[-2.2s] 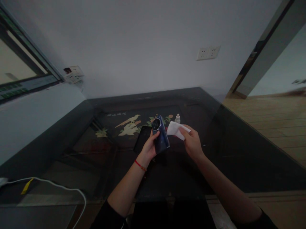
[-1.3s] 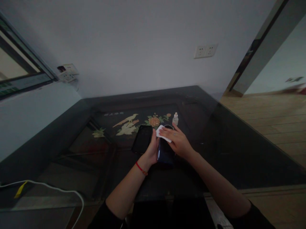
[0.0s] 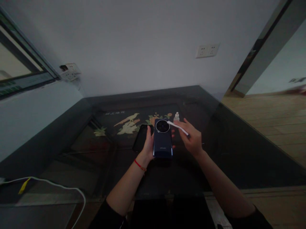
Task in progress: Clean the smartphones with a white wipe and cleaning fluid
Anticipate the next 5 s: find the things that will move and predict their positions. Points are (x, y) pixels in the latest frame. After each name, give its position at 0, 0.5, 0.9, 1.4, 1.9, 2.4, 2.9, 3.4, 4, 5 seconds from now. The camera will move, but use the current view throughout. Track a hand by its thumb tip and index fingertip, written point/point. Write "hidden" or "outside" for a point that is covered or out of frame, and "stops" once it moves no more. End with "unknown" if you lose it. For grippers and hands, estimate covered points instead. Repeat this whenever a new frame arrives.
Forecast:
blue smartphone: (163, 139) (157, 134) (160, 137) (158, 135) (158, 134) (161, 137) (165, 141) (168, 147) (168, 145) (168, 143)
white wipe: (178, 127) (159, 148) (162, 136) (171, 131) (174, 138) (174, 134) (169, 134) (172, 128) (173, 128) (179, 122)
left hand: (150, 127)/(167, 126) (144, 126)/(161, 123) (148, 127)/(165, 126) (146, 125)/(162, 124) (147, 125)/(164, 124) (151, 126)/(167, 126) (156, 129)/(171, 129) (162, 131)/(173, 131) (161, 130)/(171, 128) (155, 128)/(171, 127)
right hand: (178, 132)/(171, 125) (163, 153)/(154, 151) (167, 140)/(158, 137) (174, 135)/(166, 131) (176, 136)/(169, 135) (178, 133)/(170, 131) (173, 138)/(163, 135) (176, 131)/(167, 126) (177, 130)/(169, 125) (182, 127)/(175, 118)

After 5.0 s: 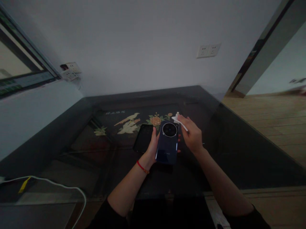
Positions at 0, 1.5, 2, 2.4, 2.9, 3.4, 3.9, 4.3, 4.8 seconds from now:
blue smartphone: (168, 143) (153, 135) (163, 131) (167, 131) (166, 131) (165, 132) (163, 132) (161, 129) (161, 129)
white wipe: (180, 122) (191, 139) (193, 139) stops
black phone case with charm: (143, 139) (143, 139) (143, 139) (145, 138) (155, 133) (158, 134) (162, 133) (161, 131) (161, 130)
left hand: (155, 128)/(171, 126) (153, 124)/(157, 124) (149, 125)/(151, 119) (139, 135)/(139, 133) (153, 130)/(154, 127) (157, 129)/(155, 122) (162, 129)/(156, 121) (161, 128)/(155, 119) (159, 128)/(156, 120)
right hand: (182, 126)/(175, 118) (184, 130)/(185, 131) (164, 128)/(164, 122) (168, 128)/(168, 120) (167, 129)/(171, 117) (165, 130)/(169, 119) (164, 131)/(170, 119) (166, 131)/(169, 123) (165, 137)/(165, 136)

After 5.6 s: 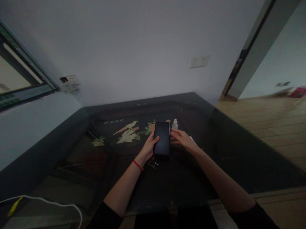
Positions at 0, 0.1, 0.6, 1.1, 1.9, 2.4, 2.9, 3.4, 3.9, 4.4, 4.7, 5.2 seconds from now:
blue smartphone: (162, 139) (164, 141) (167, 143) (166, 144) stops
white wipe: (192, 141) (192, 141) (192, 141) (192, 141) (192, 141) (192, 141) (185, 143) (181, 143) (181, 143) (181, 143) (179, 143) (178, 143)
black phone case with charm: (162, 140) (164, 143) (167, 145) stops
small cleaning fluid bottle: (175, 125) (175, 125) (175, 125) (175, 125) (175, 125) (175, 125) (175, 125) (174, 127) (165, 123) stops
left hand: (161, 137)/(158, 128) (163, 139)/(161, 129) (166, 142)/(164, 130) (165, 140)/(159, 130) (160, 142)/(161, 139) (161, 142)/(161, 139) (158, 140)/(158, 136) (156, 139)/(158, 135) (156, 139)/(157, 135) (155, 141)/(156, 142) (155, 142)/(155, 143) (154, 137)/(149, 144)
right hand: (169, 134)/(168, 134) (173, 129)/(171, 130) (175, 128)/(173, 128) (171, 132)/(171, 127) (169, 144)/(167, 136) (171, 143)/(169, 137) (181, 152)/(182, 144) (174, 131)/(176, 126) (165, 128)/(165, 123) (181, 143)/(179, 139) (178, 139)/(177, 137) (186, 128)/(191, 134)

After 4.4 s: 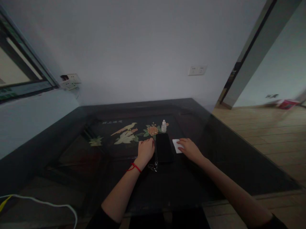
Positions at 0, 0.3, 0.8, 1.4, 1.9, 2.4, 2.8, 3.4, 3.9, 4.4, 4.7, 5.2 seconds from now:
blue smartphone: (164, 148) (164, 148) (164, 148) (164, 148) (164, 147) (163, 147) (164, 147) (163, 146) (164, 147) (163, 147) (164, 147) (160, 143)
black phone case with charm: (164, 148) (164, 148) (164, 148) (164, 148) (164, 147) (163, 147) (164, 147) (163, 147) (164, 147) (163, 148) (164, 147) (160, 144)
left hand: (153, 143)/(154, 144) (153, 144)/(153, 145) (152, 139)/(148, 145) (151, 138)/(152, 133) (154, 137)/(151, 131) (152, 135)/(150, 130) (154, 138)/(154, 133) (156, 138)/(155, 135) (157, 139)/(156, 135) (154, 143)/(153, 139) (157, 144)/(158, 141) (160, 140)/(157, 134)
right hand: (179, 146)/(176, 142) (176, 141)/(175, 140) (184, 131)/(188, 137) (172, 143)/(170, 139) (171, 146)/(167, 138) (171, 144)/(168, 138) (172, 145)/(168, 138) (172, 146)/(168, 140) (172, 146)/(168, 141) (173, 143)/(169, 137) (171, 144)/(167, 138) (173, 137)/(170, 132)

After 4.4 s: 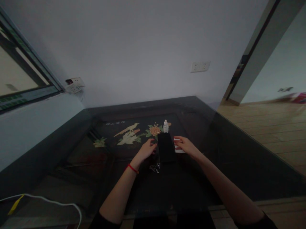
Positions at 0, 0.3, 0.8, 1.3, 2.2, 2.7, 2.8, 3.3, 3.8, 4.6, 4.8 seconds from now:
blue smartphone: (166, 148) (167, 147) (162, 144) (165, 147) (163, 149) (163, 150) (163, 151) (166, 153) (165, 154) (163, 145) (166, 144)
black phone case with charm: (166, 148) (167, 148) (162, 145) (165, 148) (163, 150) (163, 151) (163, 151) (166, 154) (165, 155) (163, 146) (166, 144)
left hand: (157, 144)/(155, 140) (160, 144)/(160, 142) (162, 141)/(159, 135) (166, 145)/(165, 143) (164, 148)/(158, 149) (164, 149)/(159, 149) (164, 149)/(159, 149) (167, 156)/(163, 153) (168, 159)/(161, 154) (165, 142)/(163, 137) (164, 139)/(163, 134)
right hand: (176, 143)/(172, 137) (174, 145)/(170, 138) (176, 138)/(173, 132) (179, 138)/(173, 135) (179, 147)/(170, 140) (179, 146)/(170, 140) (179, 145)/(170, 140) (179, 146)/(172, 143) (179, 148)/(172, 145) (175, 133)/(173, 128) (172, 135)/(171, 126)

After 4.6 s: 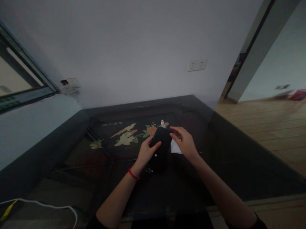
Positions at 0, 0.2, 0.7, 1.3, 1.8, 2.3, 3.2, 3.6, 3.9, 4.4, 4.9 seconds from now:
blue smartphone: (159, 146) (162, 144) (162, 144) (167, 145) (172, 142) (166, 147) (164, 151) stops
black phone case with charm: (159, 146) (162, 145) (161, 144) (164, 146) (154, 146) (147, 146) (148, 150) stops
left hand: (161, 142)/(160, 138) (160, 140)/(159, 134) (166, 145)/(163, 131) (166, 147)/(163, 132) unknown
right hand: (171, 134)/(169, 129) (168, 136)/(167, 126) (166, 134)/(169, 129) (172, 134)/(173, 131) (184, 128)/(182, 126) (163, 127)/(164, 130) (153, 136)/(160, 132) (155, 136)/(159, 133) (155, 134)/(160, 131) (161, 123)/(164, 120) (163, 124)/(161, 123)

